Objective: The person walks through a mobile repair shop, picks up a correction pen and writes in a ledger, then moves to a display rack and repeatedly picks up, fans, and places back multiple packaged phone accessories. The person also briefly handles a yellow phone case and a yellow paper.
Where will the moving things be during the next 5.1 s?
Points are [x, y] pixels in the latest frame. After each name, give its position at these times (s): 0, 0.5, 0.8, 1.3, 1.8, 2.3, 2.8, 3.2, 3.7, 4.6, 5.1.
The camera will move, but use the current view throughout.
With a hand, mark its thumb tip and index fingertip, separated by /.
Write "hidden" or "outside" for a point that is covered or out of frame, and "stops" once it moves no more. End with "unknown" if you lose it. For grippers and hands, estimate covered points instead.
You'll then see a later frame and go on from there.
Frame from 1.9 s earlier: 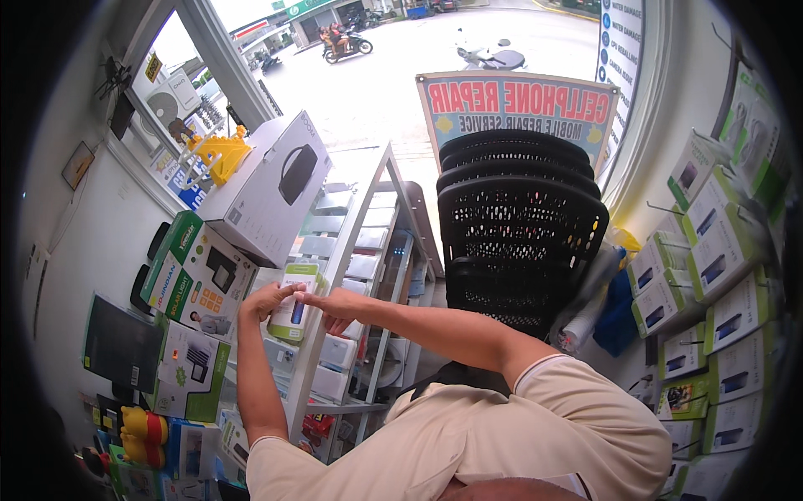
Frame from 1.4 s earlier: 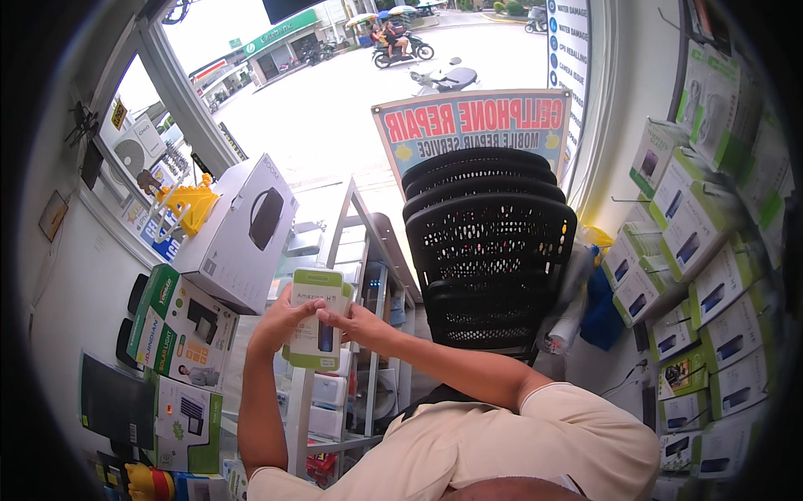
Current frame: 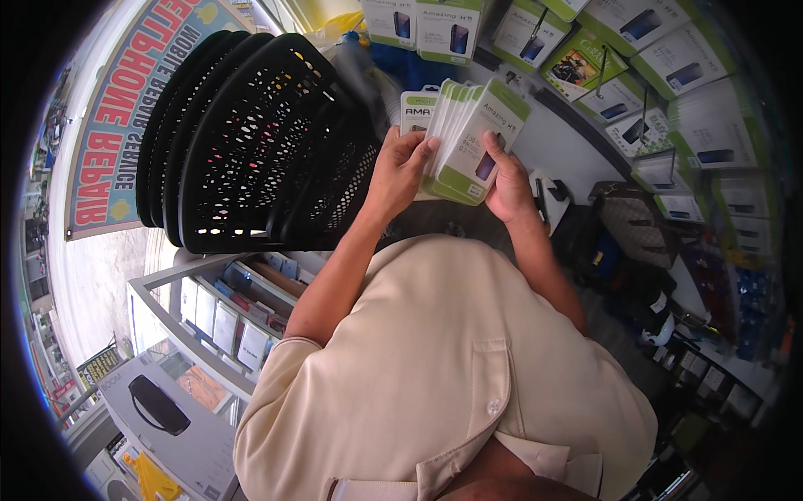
stack of green and white screen protector packs: [469, 142] [498, 153] [517, 167] [466, 176] [456, 173] [412, 178] [462, 166] [470, 151] [437, 152] [403, 141] [413, 147]
green and white Amazing H screen protector pack: hidden hidden hidden hidden hidden hidden hidden hidden [480, 144] [506, 149] [485, 146]
screen protector pack with bold AMAZING lettering: [418, 125] [392, 128] [388, 140] hidden hidden hidden hidden hidden hidden hidden hidden
left hand: [434, 142]/[432, 140] [409, 130]/[413, 132] [401, 150]/[401, 140] [415, 170]/[407, 144] [355, 162]/[341, 138] [367, 161]/[363, 130] [368, 141]/[358, 122] [373, 142]/[371, 114] [423, 149]/[424, 155] [391, 127]/[366, 101] [407, 137]/[408, 117]
right hand: [491, 137]/[471, 130] [519, 163]/[502, 152] [542, 174]/[519, 163] [491, 176]/[478, 163] [477, 173]/[467, 158] [430, 176]/[428, 158] [489, 154]/[480, 142] [505, 137]/[493, 126] [475, 141]/[471, 132] [507, 143]/[499, 130] [485, 144]/[478, 132]

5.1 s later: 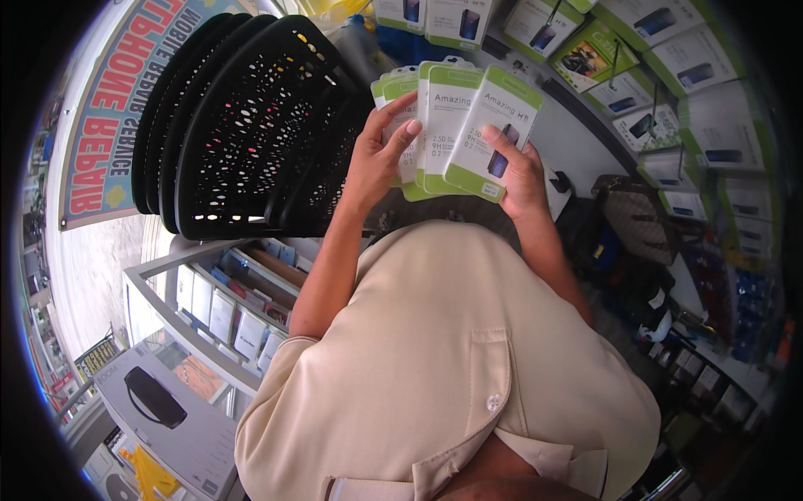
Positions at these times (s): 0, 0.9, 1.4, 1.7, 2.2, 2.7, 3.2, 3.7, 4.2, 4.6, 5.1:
stack of green and white screen protector packs: [420, 132] [412, 128] [408, 126] [379, 133] [359, 135] [395, 126] [366, 138] [346, 149] [403, 123] [448, 125] [473, 125]
green and white Amazing H screen protector pack: [494, 133] [517, 125] [510, 114] [496, 122] [441, 123] [499, 152] [455, 61] [456, 24] [458, 15] stops
left hand: [415, 120]/[416, 101] [401, 122]/[399, 91] [396, 123]/[386, 104] [359, 128]/[348, 111] [340, 139]/[330, 119] [375, 126]/[368, 104] [343, 139]/[334, 120] [327, 152]/[317, 134] [368, 118]/[358, 87] [398, 105]/[414, 100] [412, 108]/[440, 109]
right hand: [494, 130]/[487, 118] [519, 121]/[507, 109] [527, 105]/[507, 99] [508, 111]/[507, 90] [470, 111]/[451, 87] [510, 100]/[464, 119] [484, 29]/[488, 29] [480, 14]/[504, 11] [422, 132]/[413, 122] [464, 140]/[447, 127] [495, 140]/[470, 130]

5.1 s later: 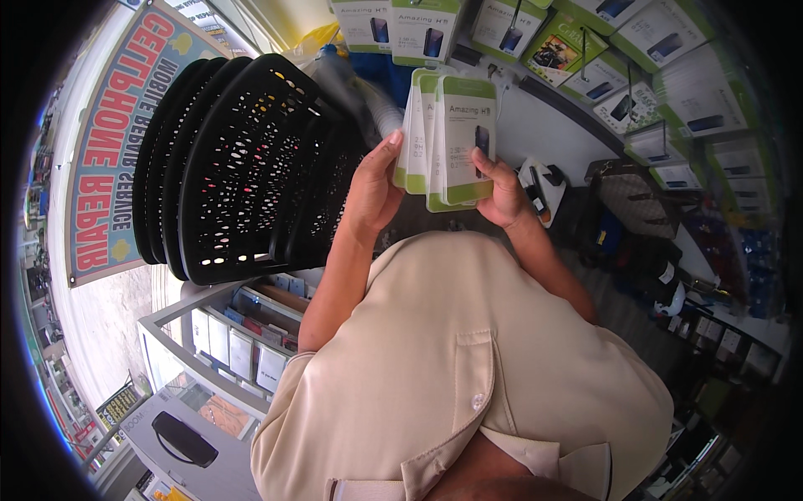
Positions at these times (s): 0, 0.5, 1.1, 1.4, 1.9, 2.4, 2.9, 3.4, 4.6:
stack of green and white screen protector packs: [457, 139] [456, 141] [505, 137] [503, 136] [497, 139] [503, 140] [510, 145] [497, 139] [499, 140]
screen protector pack with bold AMAZING lettering: hidden hidden [360, 120] [374, 107] [404, 68] [427, 32] [453, 13] [453, 13] hidden
green and white Amazing H screen protector pack: hidden hidden hidden hidden hidden hidden hidden [451, 122] [392, 70]
left hand: [395, 132]/[423, 128] [388, 133]/[410, 130] [331, 126]/[349, 116] [349, 117]/[357, 105] [379, 78]/[369, 56] [407, 53]/[386, 41] [467, 16]/outside [442, 93]/[442, 91] [361, 89]/[349, 62]
right hand: [480, 151]/[455, 144] [472, 156]/[454, 144] [525, 150]/[504, 134] [521, 154]/[501, 138] [515, 157]/[496, 141] [521, 159]/[503, 144] [525, 164]/[510, 151] [513, 155]/[493, 143] [515, 154]/[500, 141]

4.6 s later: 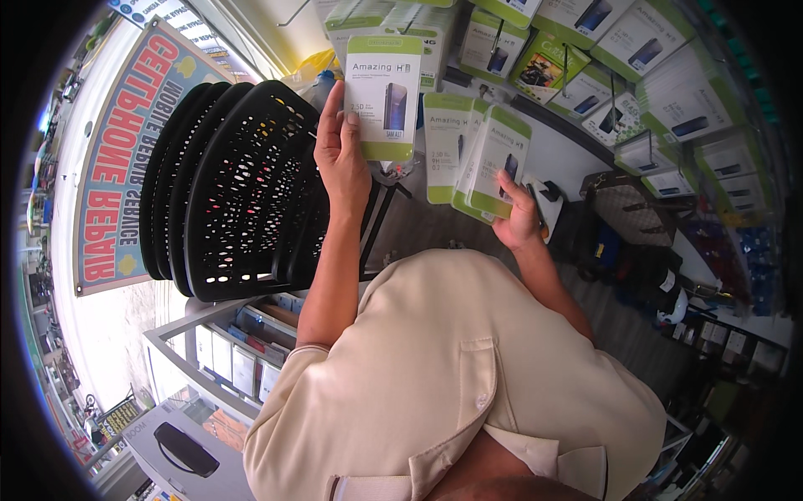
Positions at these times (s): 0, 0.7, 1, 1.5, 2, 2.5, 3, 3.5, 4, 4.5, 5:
stack of green and white screen protector packs: [489, 160] [496, 159] [488, 161] [493, 162] [488, 164] [448, 172] [474, 170] [478, 171] [456, 163] [457, 165] hidden
green and white Amazing H screen protector pack: [383, 98] [412, 58] [412, 58] hidden hidden hidden hidden hidden hidden hidden hidden
green and white Amazing H screen protector pack: [445, 147] [458, 141] [432, 147] [399, 99] [413, 57] [413, 57] hidden hidden hidden hidden hidden
green and white Amazing H screen protector pack: hidden hidden hidden hidden hidden [401, 147] [398, 97] [410, 59] [410, 59] [410, 59] hidden
green and white Amazing H screen protector pack: hidden hidden hidden hidden hidden hidden hidden hidden hidden [398, 144] [393, 95]
left hand: [354, 117]/[343, 91] [384, 89]/[368, 81] [409, 138]/[421, 138] [375, 88]/[368, 69] [426, 128]/[430, 122] [382, 143]/[397, 146] [377, 86]/[371, 80] [391, 78]/[379, 77] [424, 164]/[448, 163] [386, 143]/[410, 150] [370, 85]/[378, 86]
right hand: [504, 173]/[490, 161] [515, 174]/[498, 160] [503, 175]/[489, 162] [506, 175]/[493, 162] [496, 179]/[481, 166] [460, 185]/[444, 174] [483, 181]/[470, 169] [486, 184]/[473, 170] [474, 167]/[478, 160] [473, 179]/[468, 168] unknown

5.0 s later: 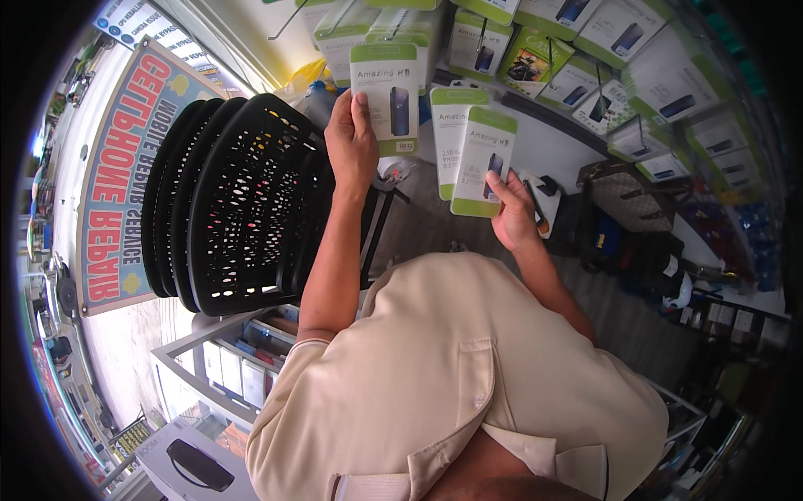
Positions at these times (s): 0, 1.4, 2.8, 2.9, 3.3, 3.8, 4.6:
stack of green and white screen protector packs: hidden [484, 152] [401, 109] [399, 104] [399, 84] [396, 63] hidden
green and white Amazing H screen protector pack: hidden [397, 98] [399, 39] [399, 39] hidden hidden hidden
left hand: [362, 92]/[370, 92] [385, 92]/[381, 80] [351, 204]/[354, 194] [351, 196]/[353, 187] [366, 161]/[367, 143] [455, 113]/[449, 85] [641, 310]/[639, 309]

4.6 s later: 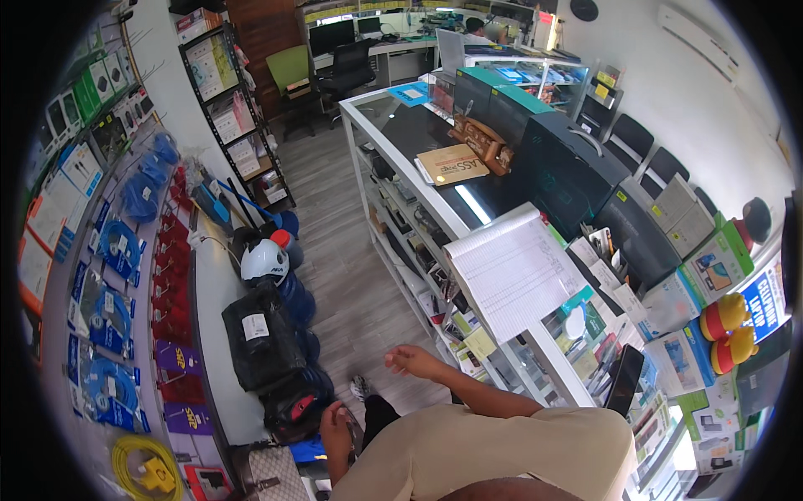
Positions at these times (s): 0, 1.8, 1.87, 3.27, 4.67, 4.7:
left hand: [341, 410]/[340, 403] [336, 100]/[337, 105] [336, 112]/[336, 117] [471, 42]/[471, 45] [487, 41]/[493, 46] [485, 41]/[490, 45]
right hand: [386, 358]/[385, 360] [364, 101]/[363, 108] [376, 91]/[375, 97] [491, 50]/[493, 56] [482, 43]/[483, 46] [481, 44]/[481, 46]

